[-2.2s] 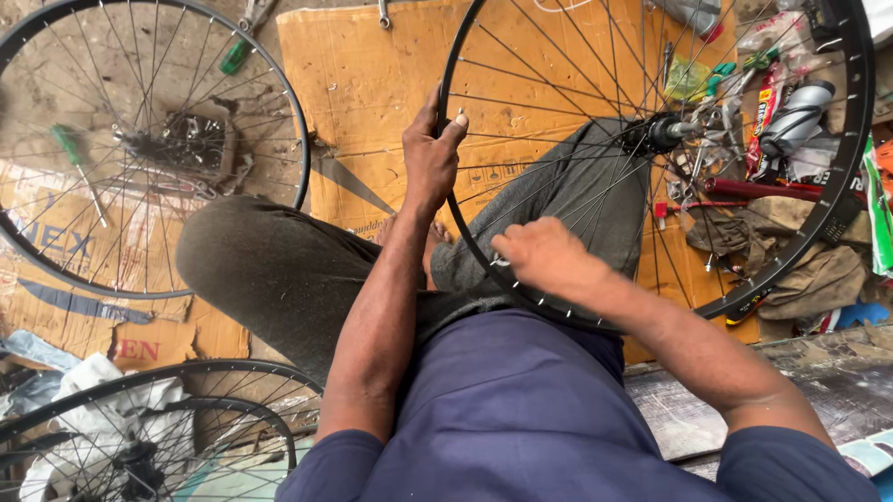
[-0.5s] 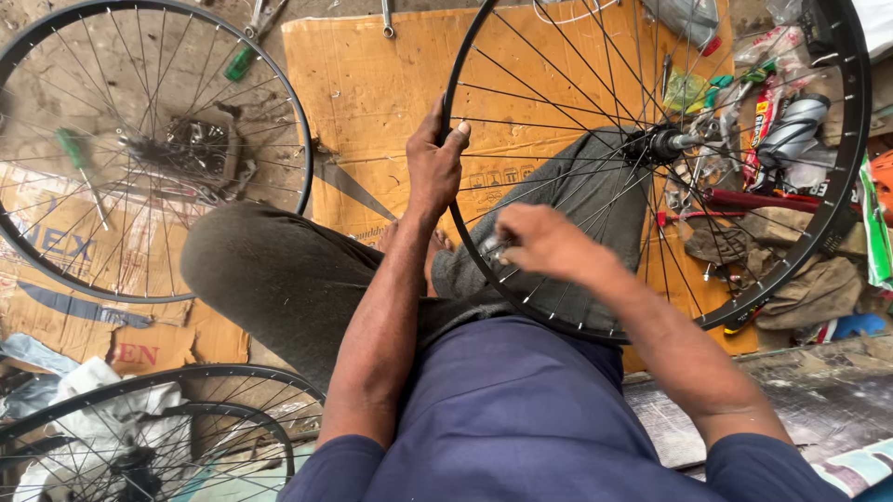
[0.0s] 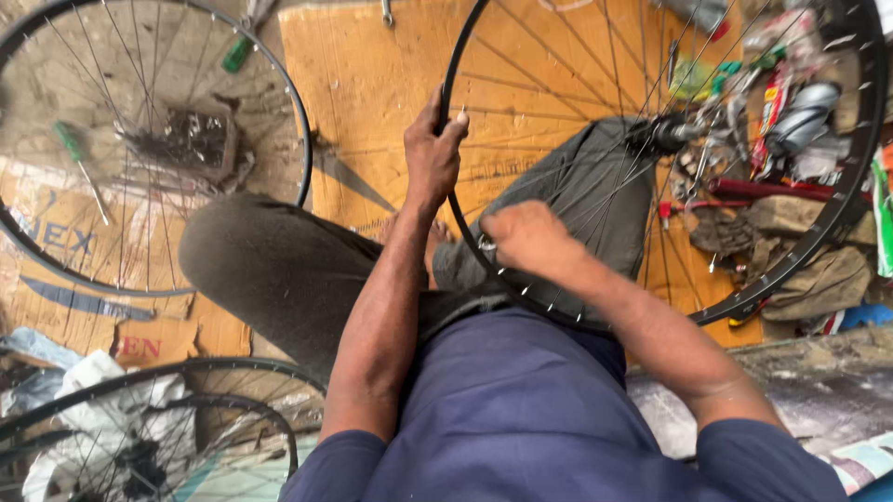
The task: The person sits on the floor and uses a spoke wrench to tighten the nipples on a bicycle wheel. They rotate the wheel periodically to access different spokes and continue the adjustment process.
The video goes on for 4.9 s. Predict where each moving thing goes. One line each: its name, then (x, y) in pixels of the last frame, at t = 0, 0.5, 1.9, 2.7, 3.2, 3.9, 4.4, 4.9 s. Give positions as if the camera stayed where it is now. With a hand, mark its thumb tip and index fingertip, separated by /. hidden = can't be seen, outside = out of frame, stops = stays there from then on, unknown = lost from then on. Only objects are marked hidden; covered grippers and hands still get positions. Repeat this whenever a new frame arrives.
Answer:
round silver spoke wrench: (487, 243) (492, 242) (492, 241) (491, 246) (504, 210) (490, 237) stops
right hand: (503, 243)/(501, 234) (508, 262)/(508, 245) (501, 263)/(499, 249) (506, 247)/(502, 237) (522, 226)/(514, 213) (505, 242)/(496, 227) (512, 256)/(507, 239) (503, 245)/(493, 225)

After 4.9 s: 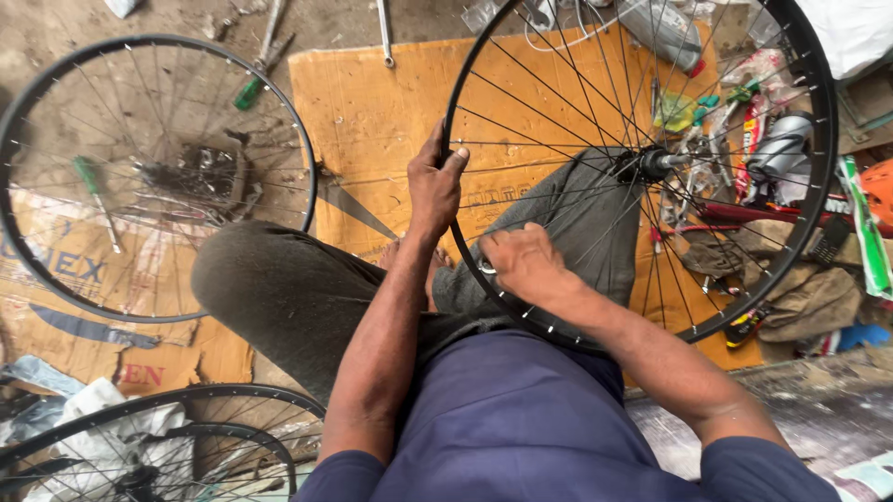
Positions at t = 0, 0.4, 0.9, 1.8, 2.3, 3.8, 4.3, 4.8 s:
round silver spoke wrench: (486, 265) (488, 263) (489, 258) (491, 257) (489, 256) (483, 237) (484, 264) (492, 267)
left hand: (465, 152)/(444, 113) (463, 151)/(444, 115) (442, 134)/(441, 112) (463, 147)/(444, 113) (461, 150)/(444, 113) (475, 150)/(446, 112) (461, 147)/(445, 112) (461, 151)/(443, 114)
right hand: (500, 270)/(490, 251) (500, 267)/(490, 252) (498, 275)/(480, 242) (501, 277)/(496, 264) (497, 278)/(494, 260) (488, 238)/(483, 226) (497, 267)/(493, 257) (502, 277)/(493, 258)

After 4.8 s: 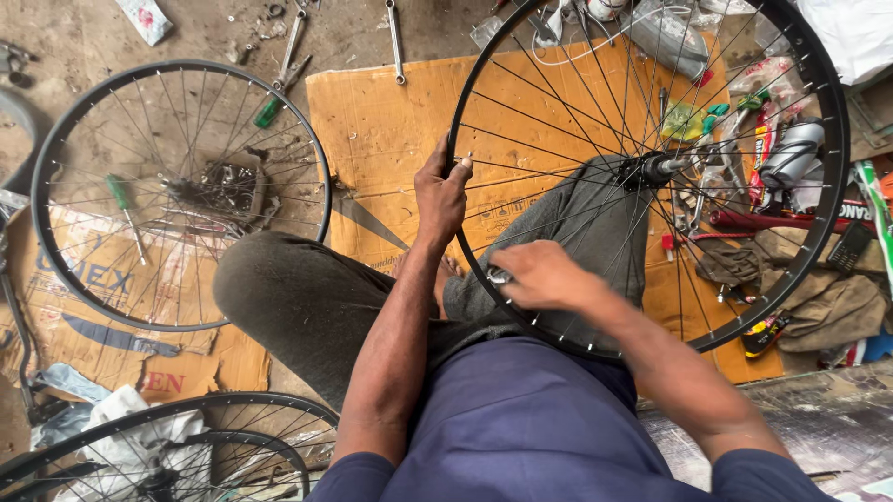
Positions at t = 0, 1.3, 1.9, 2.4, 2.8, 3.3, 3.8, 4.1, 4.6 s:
right hand: (509, 284)/(500, 267) (510, 273)/(501, 256) (505, 281)/(503, 269) (494, 269)/(487, 260) (500, 273)/(494, 260) (510, 293)/(501, 266) (506, 265)/(496, 254) (502, 281)/(499, 252) (504, 273)/(499, 263)

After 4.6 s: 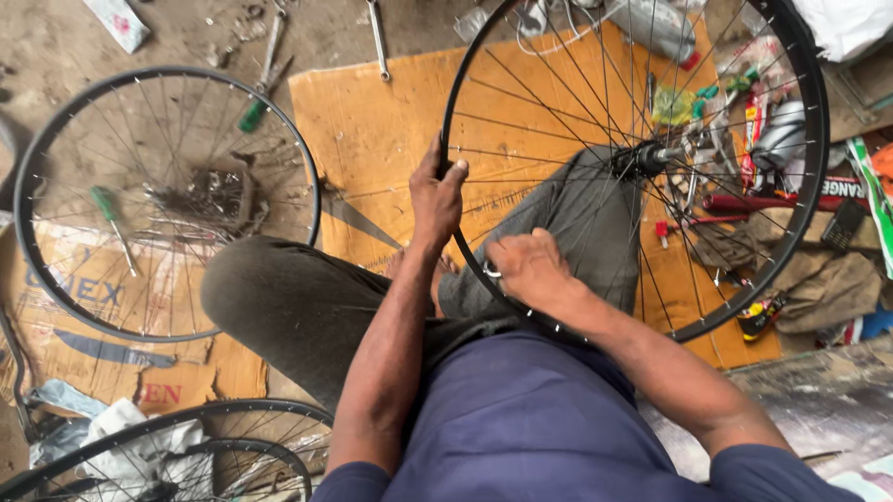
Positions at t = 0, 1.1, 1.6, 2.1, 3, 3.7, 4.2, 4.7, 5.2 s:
round silver spoke wrench: (491, 269) (508, 257) (504, 261) (503, 261) (501, 279) (513, 270) (487, 249) stops
right hand: (503, 268)/(497, 259) (507, 266)/(513, 251) (497, 269)/(511, 256) (506, 262)/(513, 257) (512, 297)/(506, 286) (524, 292)/(512, 260) (490, 255)/(486, 241) (501, 254)/(487, 241) (502, 272)/(497, 254)

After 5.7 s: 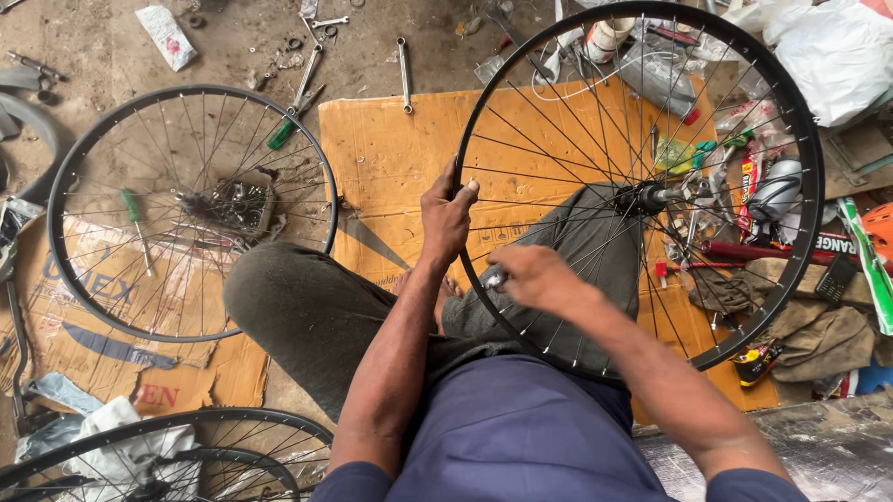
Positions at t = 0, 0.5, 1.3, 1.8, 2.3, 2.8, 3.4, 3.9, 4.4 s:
right hand: (507, 281)/(491, 261) (504, 294)/(498, 266) (494, 264)/(491, 256) (499, 280)/(495, 266) (502, 289)/(493, 269) (506, 288)/(508, 273) (510, 280)/(502, 269) (508, 290)/(503, 265) (500, 287)/(506, 272)

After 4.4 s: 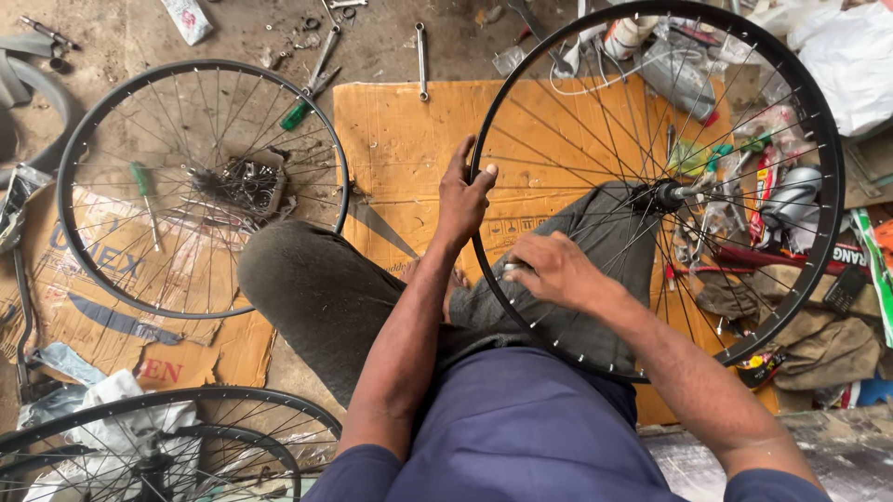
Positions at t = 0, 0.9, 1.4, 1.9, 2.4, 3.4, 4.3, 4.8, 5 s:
black spoked bicycle wheel: (660, 197) (661, 193) (671, 192) (667, 195) (665, 177) (667, 184) (668, 189) (663, 190) (662, 194)
round silver spoke wrench: (513, 268) (518, 275) (528, 235) (517, 242) (514, 253) (506, 263) (523, 281) (509, 260) (512, 265)
left hand: (490, 174)/(471, 142) (472, 141)/(453, 110) (488, 146)/(471, 123) (478, 133)/(461, 106) (488, 151)/(475, 138) (493, 159)/(480, 140) (495, 159)/(479, 137) (497, 166)/(485, 135) (497, 170)/(483, 138)
right hand: (510, 278)/(516, 264) (512, 284)/(521, 271) (517, 244)/(531, 233) (509, 249)/(519, 239) (510, 257)/(516, 246) (508, 266)/(502, 250) (524, 292)/(523, 273) (511, 260)/(509, 247) (516, 281)/(516, 262)

